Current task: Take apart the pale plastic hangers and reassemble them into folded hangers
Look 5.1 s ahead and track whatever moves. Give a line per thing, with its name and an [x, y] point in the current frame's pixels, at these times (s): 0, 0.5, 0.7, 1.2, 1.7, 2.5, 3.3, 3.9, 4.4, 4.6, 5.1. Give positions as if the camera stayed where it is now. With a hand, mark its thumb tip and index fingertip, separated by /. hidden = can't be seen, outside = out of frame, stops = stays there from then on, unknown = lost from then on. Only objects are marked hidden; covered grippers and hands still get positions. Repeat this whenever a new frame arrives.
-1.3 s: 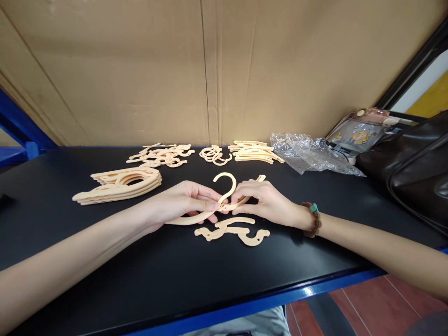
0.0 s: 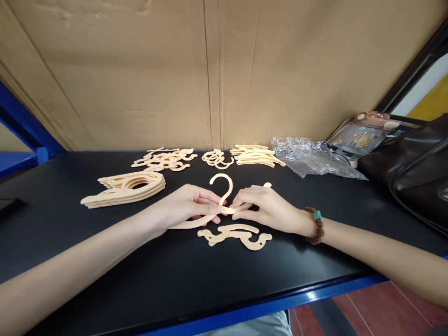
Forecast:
pale plastic hanger body with hook: [223, 207] [221, 203] [222, 200] [234, 189] [238, 189] [254, 189] [245, 197] [246, 198] [246, 197] [246, 197] [243, 199]
pale notched hanger end piece: [224, 230] [224, 230] [224, 230] [224, 230] [224, 230] [224, 230] [231, 228] [201, 183] [213, 191] [217, 201] [221, 210]
left hand: [227, 210]/[229, 210] [229, 206]/[221, 208] [232, 203]/[222, 206] [230, 208]/[231, 203] [221, 208]/[219, 210] [213, 203]/[232, 200] [225, 234]/[233, 233] [202, 180]/[205, 177] [210, 200]/[218, 189] [212, 201]/[221, 208] [215, 208]/[221, 209]
right hand: [232, 217]/[235, 216] [231, 212]/[237, 212] [232, 207]/[242, 210] [244, 194]/[253, 198] [247, 195]/[258, 199] [256, 190]/[272, 190] [242, 206]/[241, 203] [242, 201]/[243, 203] [242, 203]/[242, 203] stops

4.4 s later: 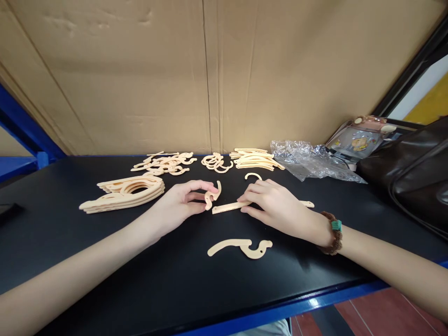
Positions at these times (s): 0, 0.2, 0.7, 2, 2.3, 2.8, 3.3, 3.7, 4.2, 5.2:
pale notched hanger end piece: [212, 195] [217, 206] [220, 215] [205, 192] [206, 202] [205, 204] [206, 202] [206, 203] [206, 203] hidden
left hand: [209, 205]/[217, 194] [212, 206]/[220, 212] [214, 213]/[221, 213] [211, 203]/[204, 198] [219, 210]/[200, 211] [215, 208]/[196, 213] [217, 209]/[202, 210] [218, 208]/[197, 212] [220, 210]/[198, 215] [217, 212]/[200, 221]

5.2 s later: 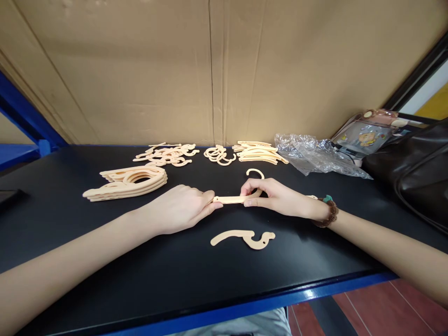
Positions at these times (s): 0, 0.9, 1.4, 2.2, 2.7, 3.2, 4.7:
pale plastic hanger body with hook: [249, 196] [248, 198] [248, 198] [237, 184] [233, 204] [219, 212] [175, 198]
pale notched hanger end piece: hidden [204, 202] [211, 182] hidden hidden hidden [186, 178]
pale notched hanger end piece: [246, 237] [246, 237] [246, 237] [246, 237] [246, 237] [244, 236] [252, 193]
left hand: [219, 203]/[202, 212] [213, 202]/[211, 194] [212, 195]/[210, 195] [204, 200]/[216, 196] [193, 189]/[210, 196] [210, 189]/[219, 187] [216, 223]/[221, 219]
right hand: [243, 203]/[244, 203] [242, 205]/[243, 203] [241, 207]/[243, 204] [245, 190]/[242, 187] [242, 204]/[236, 198] [240, 246]/[239, 227] [258, 186]/[249, 190]

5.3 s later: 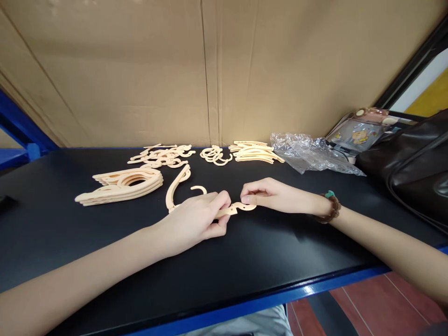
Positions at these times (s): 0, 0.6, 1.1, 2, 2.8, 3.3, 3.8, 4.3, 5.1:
pale plastic hanger body with hook: [173, 206] [174, 206] [176, 206] [177, 205] [180, 204] [181, 207] [179, 209] [177, 210] [232, 216]
pale notched hanger end piece: [182, 175] [169, 170] [171, 170] [171, 171] [180, 171] [181, 174] [180, 176] [180, 179] [162, 202]
pale notched hanger end piece: [246, 206] [250, 215] [251, 219] [249, 218] [253, 221] [254, 223] [254, 224] [252, 223] [270, 189]
left hand: [222, 218]/[220, 219] [233, 213]/[219, 217] [234, 216]/[220, 220] [236, 214]/[219, 220] [240, 218]/[223, 224] [244, 222]/[232, 230] [246, 221]/[231, 231] [245, 222]/[236, 226] [223, 217]/[232, 220]
right hand: [242, 200]/[251, 208] [244, 213]/[262, 225] [243, 216]/[265, 222] [239, 214]/[255, 230] [242, 221]/[264, 230] [245, 224]/[267, 232] [245, 223]/[264, 233] [246, 224]/[269, 229] [266, 191]/[270, 195]

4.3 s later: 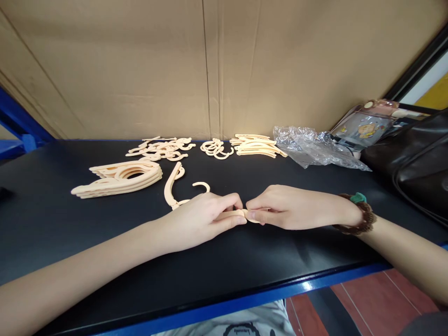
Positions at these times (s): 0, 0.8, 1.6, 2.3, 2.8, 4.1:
pale plastic hanger body with hook: [176, 204] [233, 210] [232, 203] [223, 201] [236, 207] [229, 212]
pale notched hanger end piece: [179, 173] [161, 196] [165, 198] hidden hidden hidden
pale notched hanger end piece: [253, 218] [272, 183] [259, 209] [251, 188] [246, 176] hidden
left hand: [246, 217]/[237, 221] [223, 211]/[232, 215] [226, 211]/[236, 216] [223, 210]/[227, 196] [207, 206]/[232, 203] [230, 236]/[236, 183]
right hand: [247, 219]/[271, 225] [268, 186]/[271, 190] [269, 182]/[257, 186] [252, 207]/[253, 208] [257, 183]/[250, 183] [239, 234]/[235, 206]

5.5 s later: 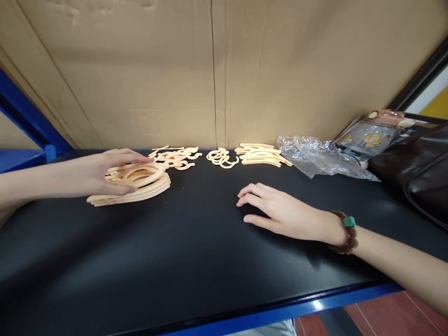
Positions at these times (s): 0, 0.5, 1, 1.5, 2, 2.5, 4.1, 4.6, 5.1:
pair of pale hanger end pieces: hidden hidden hidden hidden hidden hidden hidden [194, 129] [229, 196]
left hand: [148, 179]/[151, 164] [149, 184]/[153, 170] [142, 183]/[151, 168] [137, 186]/[149, 167] [138, 187]/[150, 168] [156, 169]/[164, 151] unknown

